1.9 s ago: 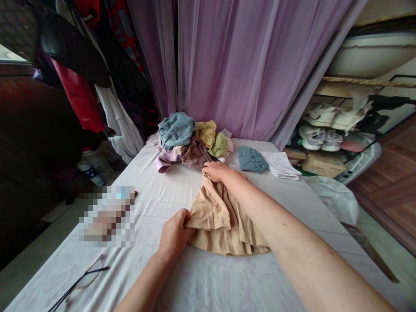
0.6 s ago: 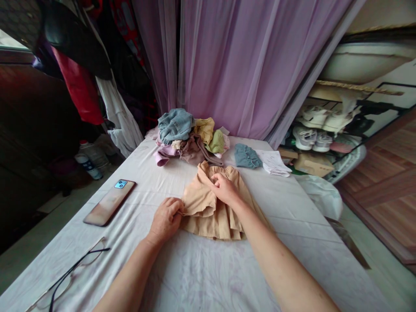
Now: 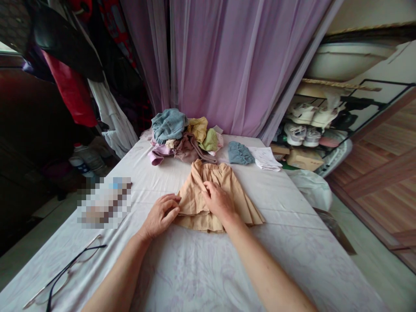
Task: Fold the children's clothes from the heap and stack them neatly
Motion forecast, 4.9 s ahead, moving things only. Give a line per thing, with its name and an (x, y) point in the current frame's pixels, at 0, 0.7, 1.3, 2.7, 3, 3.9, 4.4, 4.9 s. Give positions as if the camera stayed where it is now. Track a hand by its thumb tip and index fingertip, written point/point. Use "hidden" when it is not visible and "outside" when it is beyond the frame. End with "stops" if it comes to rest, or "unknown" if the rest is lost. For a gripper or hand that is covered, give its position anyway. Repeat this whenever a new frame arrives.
left hand: (177, 209)/(179, 213) (187, 218)/(189, 210) (181, 229)/(190, 209) (229, 238)/(226, 204) (230, 240)/(226, 205) (175, 229)/(189, 210) (183, 215)/(190, 213) (191, 190)/(182, 196)
right hand: (205, 191)/(203, 185) (221, 203)/(218, 198) (252, 206)/(250, 201) (249, 207)/(246, 195) (252, 219)/(240, 198) (247, 206)/(239, 202) (250, 205)/(243, 199) (249, 186)/(246, 189)

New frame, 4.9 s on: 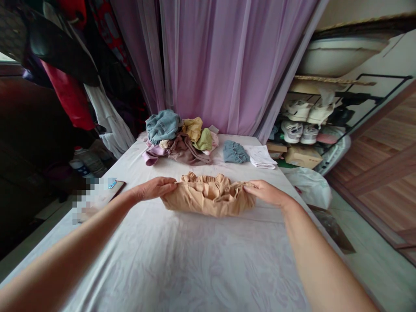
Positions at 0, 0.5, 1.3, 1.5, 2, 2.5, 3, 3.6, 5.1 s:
tan pleated skirt: (207, 196) (207, 188) (207, 189) (207, 189) (208, 187) (207, 185) (207, 193) (210, 202) (182, 199)
left hand: (180, 188)/(172, 194) (181, 167)/(179, 175) (203, 193)/(200, 179) (203, 194)/(200, 180) (201, 202)/(200, 181) (207, 203)/(207, 186) (205, 183)/(201, 183) (201, 194)/(203, 184) (186, 186)/(182, 184)
right hand: (239, 184)/(238, 187) (232, 176)/(232, 178) (214, 191)/(213, 181) (214, 192)/(212, 181) (222, 205)/(219, 190) (217, 198)/(215, 187) (220, 180)/(223, 186) (229, 183)/(229, 184) unknown

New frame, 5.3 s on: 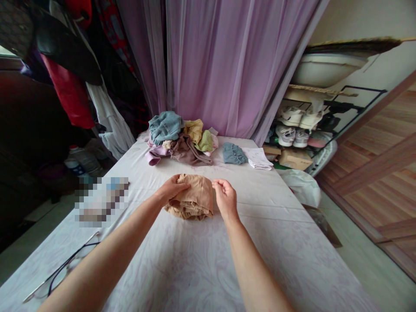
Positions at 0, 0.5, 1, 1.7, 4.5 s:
tan pleated skirt: (192, 197) (213, 201) (211, 198) (211, 200) (224, 195)
left hand: (194, 185)/(189, 179) (218, 173)/(221, 176) (225, 219)/(229, 195) (218, 184)/(218, 184) (189, 173)/(183, 172)
right hand: (214, 183)/(211, 183) (249, 183)/(231, 185) (259, 200)/(256, 198) (249, 205)/(247, 200) (259, 194)/(259, 198)

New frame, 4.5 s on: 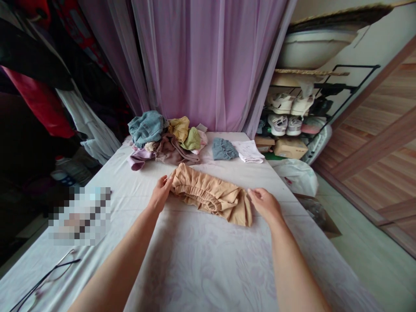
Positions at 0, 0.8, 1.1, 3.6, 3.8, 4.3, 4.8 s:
tan pleated skirt: (211, 195) (212, 198) (215, 198) (221, 163) stops
small folded blue garment: (224, 150) (224, 148) (221, 145) (222, 143) (222, 145) (219, 143) (218, 147)
left hand: (172, 175)/(168, 175) (177, 183)/(171, 177) (177, 183)/(172, 177) (207, 156)/(206, 148) (200, 173)/(204, 166) (191, 172)/(194, 168) (192, 171)/(195, 168)
right hand: (248, 191)/(249, 194) (220, 159)/(215, 153) (222, 151)/(218, 147) (229, 160)/(232, 160) (228, 155)/(232, 149) (223, 150)/(221, 149) (218, 161)/(219, 149)

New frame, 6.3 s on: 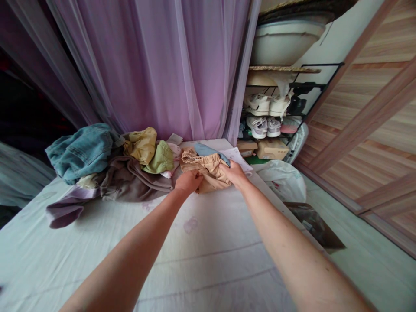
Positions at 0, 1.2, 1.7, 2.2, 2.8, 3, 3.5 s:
tan pleated skirt: (207, 172) (195, 178) (205, 182) (206, 181) (206, 176) (205, 173) (204, 173)
small folded blue garment: (211, 153) (202, 168) (204, 166) (203, 166) (203, 161) stops
left hand: (201, 177)/(198, 179) (200, 175)/(204, 173) (206, 183)/(194, 169) (205, 185)/(196, 168) (200, 181)/(203, 167) (199, 175)/(202, 163) (197, 177)/(198, 165)
right hand: (219, 165)/(217, 162) (201, 192)/(201, 178) (221, 186)/(220, 178) (222, 187)/(220, 181) (229, 185)/(226, 179) stops

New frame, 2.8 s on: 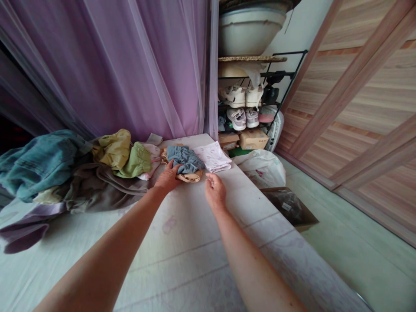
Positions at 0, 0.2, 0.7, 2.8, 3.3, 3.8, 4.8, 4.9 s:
tan pleated skirt: (185, 174) (184, 171) (183, 171) (170, 120) (188, 166) (189, 174) (183, 178) (185, 178)
small folded blue garment: (183, 159) (184, 155) (182, 156) (156, 82) (182, 155) stops
left hand: (181, 180)/(182, 165) (179, 173)/(182, 161) (177, 176)/(177, 164) (162, 103)/(156, 100) (188, 171)/(185, 162) unknown

